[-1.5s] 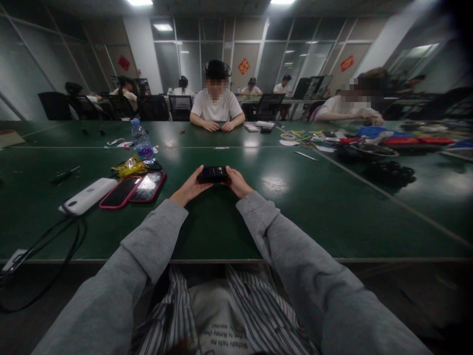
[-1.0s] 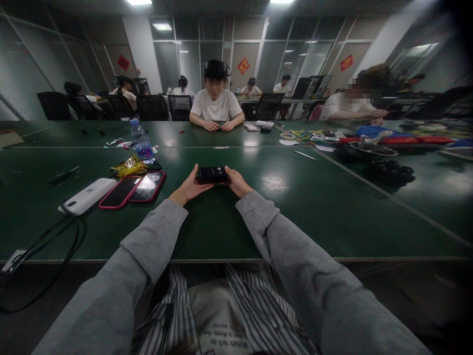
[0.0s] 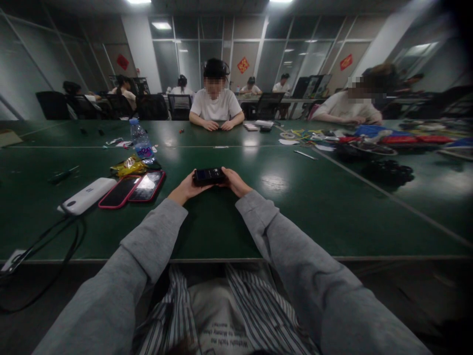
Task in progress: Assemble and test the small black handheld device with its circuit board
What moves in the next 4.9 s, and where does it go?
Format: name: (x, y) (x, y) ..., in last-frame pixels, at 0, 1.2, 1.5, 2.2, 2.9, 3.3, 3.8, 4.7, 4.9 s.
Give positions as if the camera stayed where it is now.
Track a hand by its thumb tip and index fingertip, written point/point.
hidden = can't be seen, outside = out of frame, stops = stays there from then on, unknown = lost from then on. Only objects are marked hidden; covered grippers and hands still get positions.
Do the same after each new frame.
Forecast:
left hand: (197, 170)/(207, 171) (204, 169)/(204, 173) (203, 169)/(203, 172) (201, 168)/(202, 173) (197, 169)/(199, 174) (202, 167)/(202, 171) (206, 178)/(202, 163) stops
right hand: (222, 168)/(221, 172) (225, 166)/(224, 170) (225, 165)/(224, 170) (217, 182)/(221, 170) (216, 183)/(215, 163) (217, 180)/(216, 167) (216, 179)/(218, 168) stops

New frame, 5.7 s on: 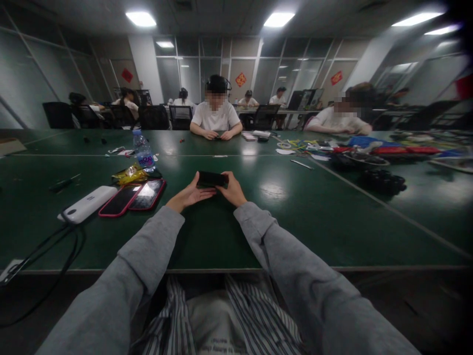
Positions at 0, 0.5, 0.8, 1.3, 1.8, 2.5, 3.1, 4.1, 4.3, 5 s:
left hand: (200, 172)/(210, 181) (201, 179)/(205, 180) (203, 183)/(207, 180) (202, 177)/(207, 179) stops
right hand: (218, 186)/(221, 176) (212, 193)/(217, 175) (213, 190)/(218, 176) (214, 191)/(217, 180) (219, 179)/(220, 179) (211, 195)/(212, 180) (212, 195)/(213, 180) (222, 176)/(222, 178) stops

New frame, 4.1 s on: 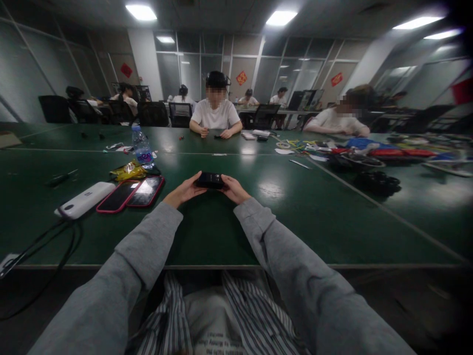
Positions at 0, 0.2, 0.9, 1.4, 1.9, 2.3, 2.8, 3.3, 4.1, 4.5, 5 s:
black device casing: (210, 180) (210, 181) (210, 182) (208, 182) (208, 181) (209, 181) (209, 182) (208, 182) (209, 182) (209, 183) (217, 173)
right hand: (221, 174)/(221, 177) (222, 173)/(222, 176) (220, 175)/(221, 178) (219, 176)/(220, 179) (219, 175)/(219, 179) (221, 174)/(221, 178) (220, 174)/(220, 179) (219, 175)/(220, 179) (212, 190)/(214, 177) (212, 191)/(214, 178) (218, 181)/(223, 172)

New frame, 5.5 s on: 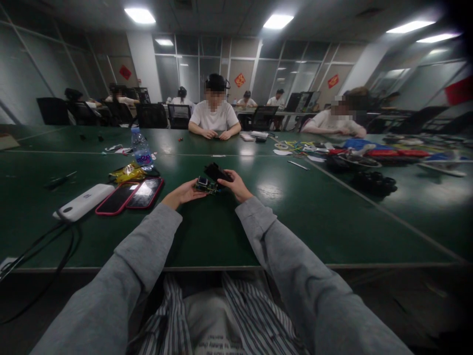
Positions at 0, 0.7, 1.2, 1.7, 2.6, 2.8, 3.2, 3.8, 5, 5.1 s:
black device casing: (218, 174) (209, 184) stops
right hand: (219, 180)/(223, 171) (211, 194)/(213, 180) (211, 192)/(212, 178) (211, 189)/(213, 177) (219, 177)/(219, 179) (220, 176)/(220, 178) (220, 176)/(220, 178) (212, 192)/(213, 178) stops

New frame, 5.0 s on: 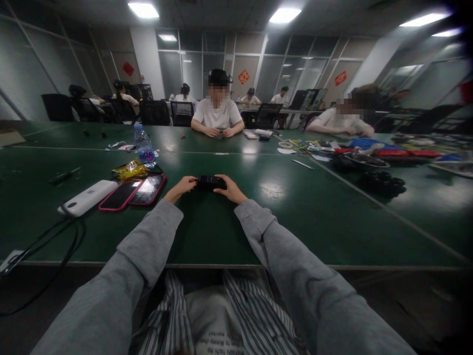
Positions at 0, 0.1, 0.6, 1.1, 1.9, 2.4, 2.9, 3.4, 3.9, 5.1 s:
black device casing: (211, 182) (211, 182) (211, 182) (211, 180) (241, 166) (239, 166) (220, 172) (213, 180) (212, 182) (211, 186)
left hand: (197, 184)/(200, 182) (197, 184)/(200, 182) (198, 180)/(200, 178) (207, 192)/(203, 173) (204, 188)/(204, 177) (204, 189)/(205, 178) (203, 187)/(205, 176) (204, 190)/(204, 175) (206, 192)/(205, 174) (208, 180)/(208, 179)
right hand: (215, 190)/(215, 176) (215, 190)/(215, 176) (215, 190)/(215, 175) (215, 189)/(218, 176) (244, 166)/(242, 170) (243, 167)/(243, 170) (224, 178)/(227, 169) (219, 189)/(217, 175) (218, 193)/(216, 178) (216, 186)/(217, 178)

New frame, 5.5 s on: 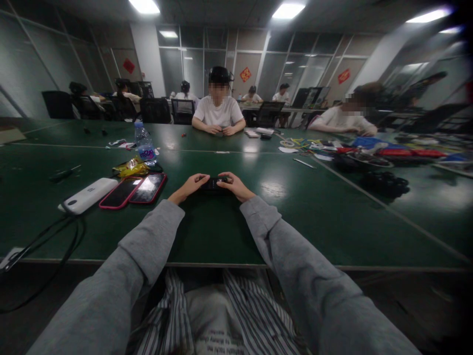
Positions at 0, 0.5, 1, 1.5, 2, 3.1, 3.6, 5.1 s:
right hand: (218, 184)/(219, 176) (222, 179)/(224, 173) (218, 181)/(221, 169) (214, 191)/(216, 175) (234, 167)/(235, 161) (223, 174)/(224, 172) stops

